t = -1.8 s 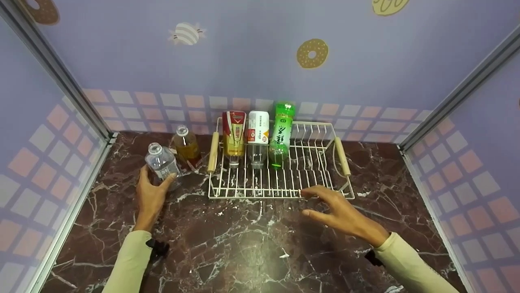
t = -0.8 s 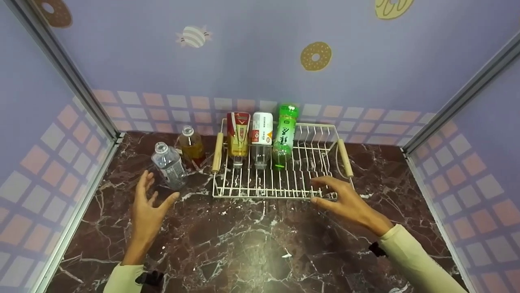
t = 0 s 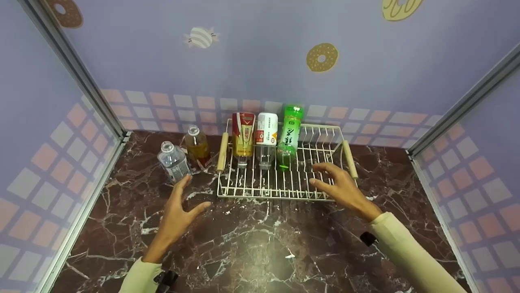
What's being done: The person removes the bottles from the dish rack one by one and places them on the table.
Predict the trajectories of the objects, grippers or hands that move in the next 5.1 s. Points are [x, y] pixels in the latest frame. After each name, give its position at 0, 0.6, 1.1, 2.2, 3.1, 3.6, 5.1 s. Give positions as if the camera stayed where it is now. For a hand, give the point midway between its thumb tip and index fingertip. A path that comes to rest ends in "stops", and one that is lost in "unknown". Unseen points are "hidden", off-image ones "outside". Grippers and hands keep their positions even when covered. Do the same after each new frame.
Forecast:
green tea bottle: [289, 137] [289, 137] [289, 137] [289, 137] [289, 137] [289, 136] [303, 139]
left hand: [197, 185] [217, 180] [225, 174] stops
right hand: [309, 171] [309, 157] [306, 151] [295, 147] [286, 138] [283, 141] [298, 147]

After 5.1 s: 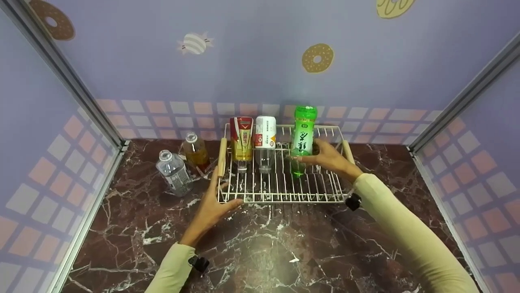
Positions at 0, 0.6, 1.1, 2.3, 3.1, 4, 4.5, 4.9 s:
green tea bottle: [302, 141] [306, 147] [305, 151] [295, 162] [285, 184] [289, 193] [288, 199] [286, 203]
left hand: [227, 179] [227, 179] [227, 179] [226, 180] [227, 179] [225, 186] [233, 192] [240, 197]
right hand: [298, 149] [303, 156] [302, 162] [302, 171] [301, 177] [306, 184] [305, 189] [304, 192]

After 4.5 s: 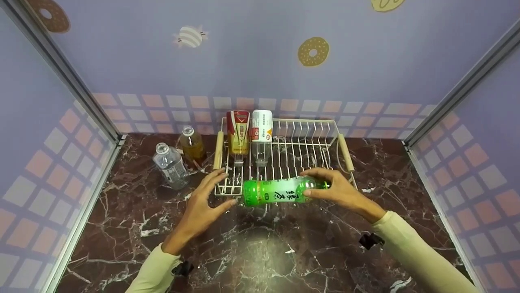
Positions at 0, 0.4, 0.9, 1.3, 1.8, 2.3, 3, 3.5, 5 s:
green tea bottle: [284, 191] [282, 195] [278, 204] [278, 208] [280, 212] [282, 215] [282, 217] [281, 220] [261, 214]
left hand: [230, 185] [237, 190] [254, 200] [261, 205] [264, 210] [267, 213] [270, 218] [271, 222] [253, 217]
right hand: [300, 181] [299, 185] [294, 193] [293, 198] [291, 203] [291, 206] [287, 212] [284, 215] [289, 208]

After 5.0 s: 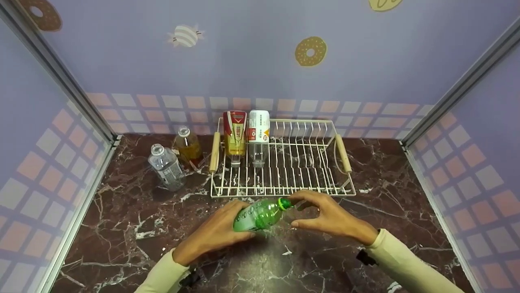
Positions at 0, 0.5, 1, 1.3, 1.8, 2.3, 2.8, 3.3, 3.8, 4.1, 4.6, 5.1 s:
green tea bottle: [258, 216] [245, 212] [229, 209] [220, 209] [202, 207] [193, 201] [191, 193] [189, 188] [178, 189] [169, 189] [164, 187] [165, 187]
left hand: [250, 218] [240, 214] [228, 212] [222, 210] [204, 204] [195, 198] [194, 190] [191, 186] [178, 185] [170, 187] [166, 186] [157, 200]
right hand: [287, 209] [289, 206] [291, 204] [292, 203] [293, 202] [294, 202] [295, 202] stops

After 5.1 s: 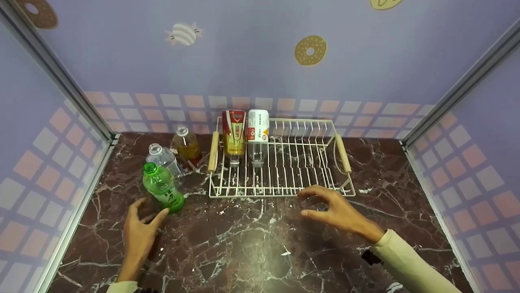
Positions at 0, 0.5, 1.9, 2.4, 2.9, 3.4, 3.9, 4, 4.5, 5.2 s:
left hand: [155, 200] [179, 209] [211, 180] [213, 177] [216, 174] stops
right hand: [297, 201] [296, 200] [294, 180] [291, 171] [289, 166] [288, 157] [281, 152] [279, 152] [278, 148] [274, 145]

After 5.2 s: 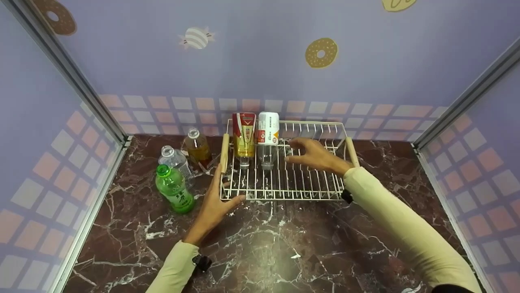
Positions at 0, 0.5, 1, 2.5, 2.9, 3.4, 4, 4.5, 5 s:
clear bottle with white and red label: [268, 139] [268, 139] [268, 139] [276, 135] [290, 137] [305, 141] [315, 145] [317, 150] [313, 150]
right hand: [284, 148] [278, 143] [274, 140] [271, 138] [287, 142] [301, 147] [311, 152] [316, 155] [314, 157]

